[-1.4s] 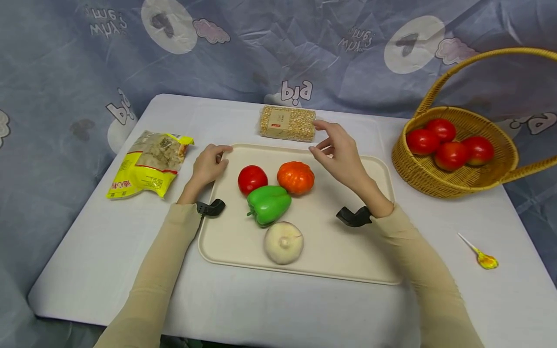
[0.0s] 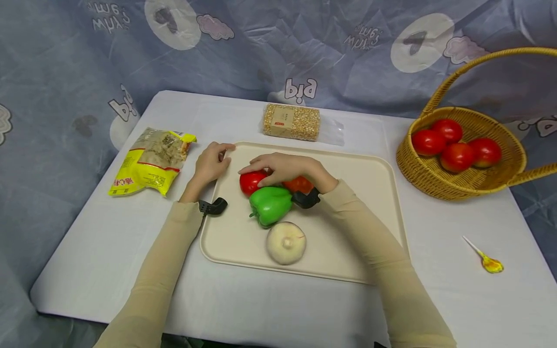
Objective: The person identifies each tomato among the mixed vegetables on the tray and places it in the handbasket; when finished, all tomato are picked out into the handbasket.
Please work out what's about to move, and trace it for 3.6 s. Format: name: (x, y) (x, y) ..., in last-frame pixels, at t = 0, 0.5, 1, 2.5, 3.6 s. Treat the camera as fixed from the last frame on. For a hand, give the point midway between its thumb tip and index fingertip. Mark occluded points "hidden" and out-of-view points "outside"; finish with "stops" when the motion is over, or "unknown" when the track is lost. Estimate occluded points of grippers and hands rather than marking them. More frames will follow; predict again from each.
red tomato: (253, 182) (254, 176) (271, 161) (399, 144) (437, 159)
right hand: (256, 179) (257, 174) (278, 159) (411, 144) (444, 154)

